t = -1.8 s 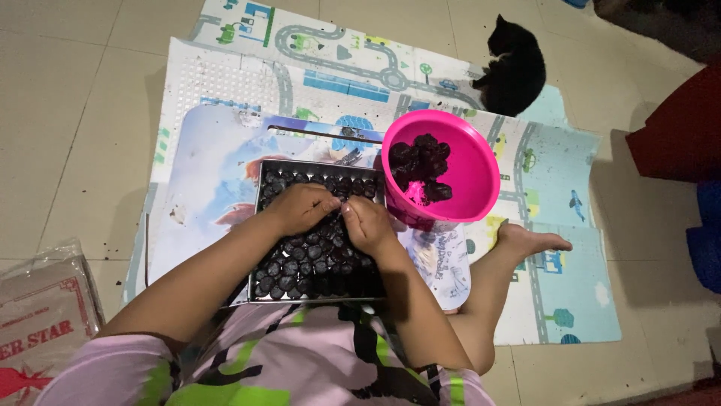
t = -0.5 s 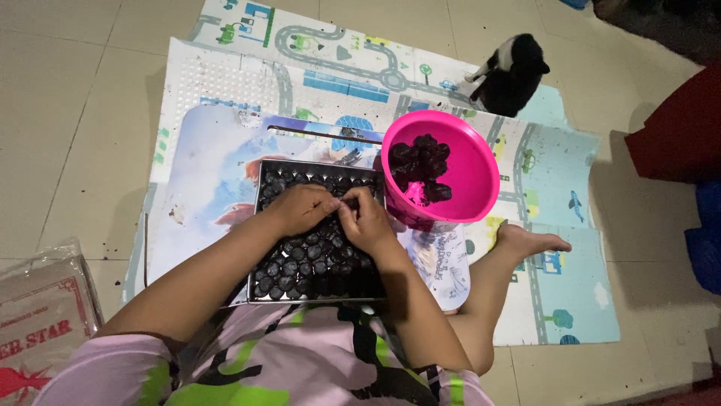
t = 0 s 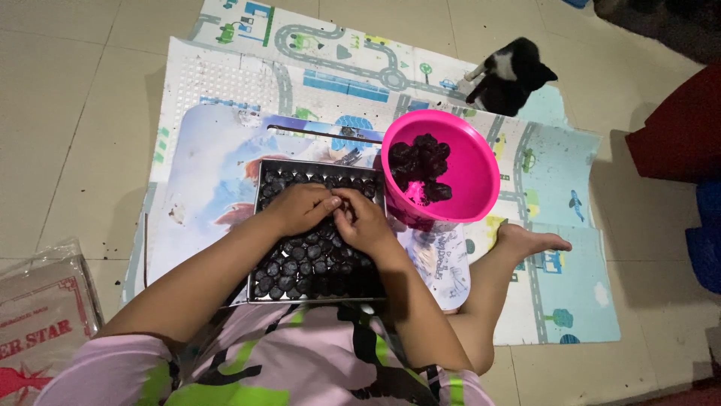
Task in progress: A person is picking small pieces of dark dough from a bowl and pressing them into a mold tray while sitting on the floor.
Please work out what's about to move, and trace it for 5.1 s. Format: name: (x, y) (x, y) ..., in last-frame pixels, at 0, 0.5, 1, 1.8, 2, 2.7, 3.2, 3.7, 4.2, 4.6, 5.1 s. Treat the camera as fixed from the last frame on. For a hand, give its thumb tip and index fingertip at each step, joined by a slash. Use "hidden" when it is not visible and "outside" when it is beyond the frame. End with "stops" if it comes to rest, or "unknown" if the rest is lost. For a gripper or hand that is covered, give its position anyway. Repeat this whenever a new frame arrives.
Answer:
left hand: (337, 199)/(326, 212) (338, 202)/(331, 206) (336, 199)/(329, 211) (335, 200)/(324, 210) (335, 200)/(325, 212) (334, 202)/(330, 211) (338, 200)/(321, 215) (337, 200)/(317, 215) (337, 200)/(318, 216) (334, 199)/(322, 211) (332, 214)/(325, 185)
right hand: (338, 212)/(334, 195) (332, 213)/(338, 195) (333, 209)/(337, 190) (333, 211)/(333, 189) (334, 210)/(334, 194) (341, 205)/(343, 193) (337, 210)/(335, 198) (341, 207)/(334, 198) (345, 207)/(340, 200) (342, 213)/(349, 225) (335, 214)/(357, 229)

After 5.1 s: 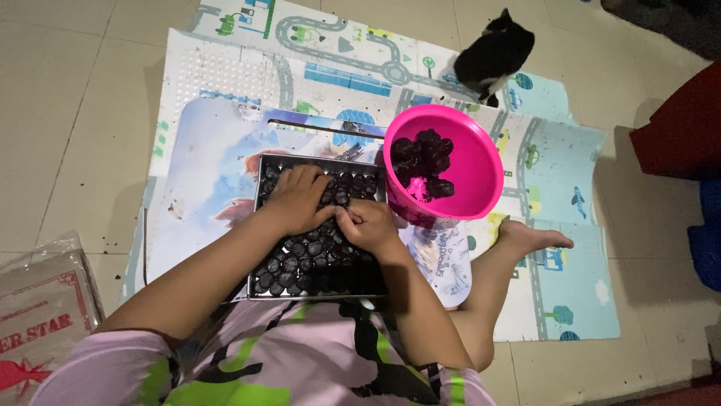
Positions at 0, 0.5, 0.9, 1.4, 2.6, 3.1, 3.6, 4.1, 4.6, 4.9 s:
right hand: (337, 210)/(359, 226) (336, 210)/(357, 221) (335, 212)/(356, 225) (333, 209)/(353, 219) (335, 207)/(348, 205) (335, 211)/(346, 208) (332, 212)/(358, 227) (333, 210)/(353, 224) stops

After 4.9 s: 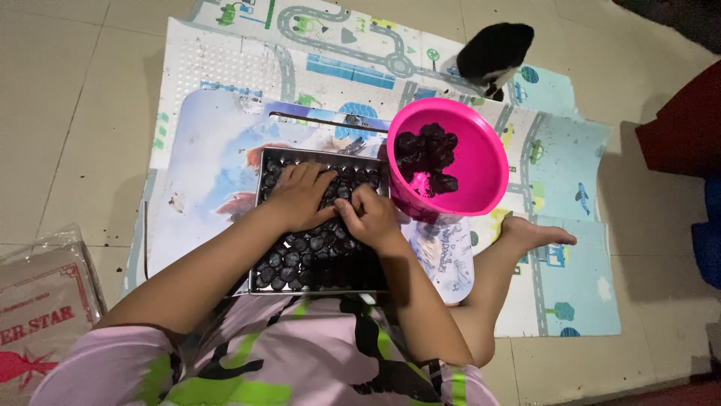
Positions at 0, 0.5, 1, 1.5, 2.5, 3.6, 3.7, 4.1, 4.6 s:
left hand: (332, 208)/(331, 174) (333, 208)/(331, 174) (342, 197)/(341, 189) (345, 208)/(333, 207) (339, 194)/(331, 201) (340, 197)/(328, 202) (341, 199)/(328, 203) (340, 199)/(327, 202) (344, 229)/(329, 211)
right hand: (338, 203)/(359, 215) (338, 201)/(359, 220) (349, 203)/(353, 196) (340, 208)/(348, 204) (334, 206)/(346, 211) (336, 205)/(342, 203) (336, 206)/(341, 207) (339, 207)/(343, 214) (340, 199)/(347, 212)

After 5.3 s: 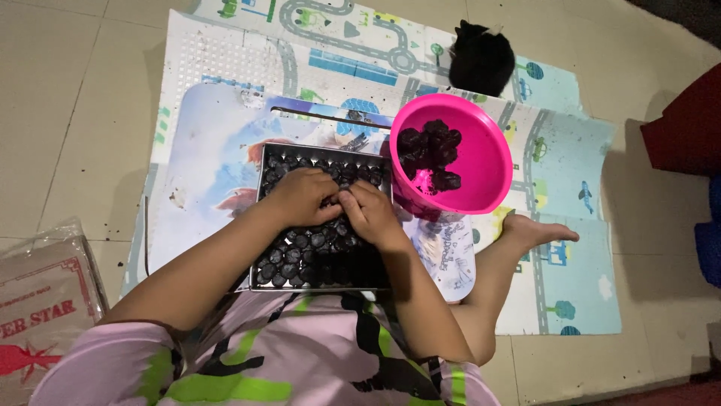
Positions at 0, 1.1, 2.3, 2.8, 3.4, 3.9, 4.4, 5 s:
left hand: (342, 208)/(329, 199) (333, 191)/(338, 183) (332, 191)/(338, 187) (328, 189)/(341, 183) (335, 186)/(340, 177) (338, 193)/(339, 184) (336, 194)/(333, 193) (339, 193)/(337, 185)
right hand: (343, 193)/(348, 208) (344, 192)/(344, 186) (345, 191)/(343, 185) (343, 190)/(343, 181) (346, 187)/(347, 174) (348, 188)/(343, 178) (349, 191)/(342, 182) (351, 188)/(345, 175)

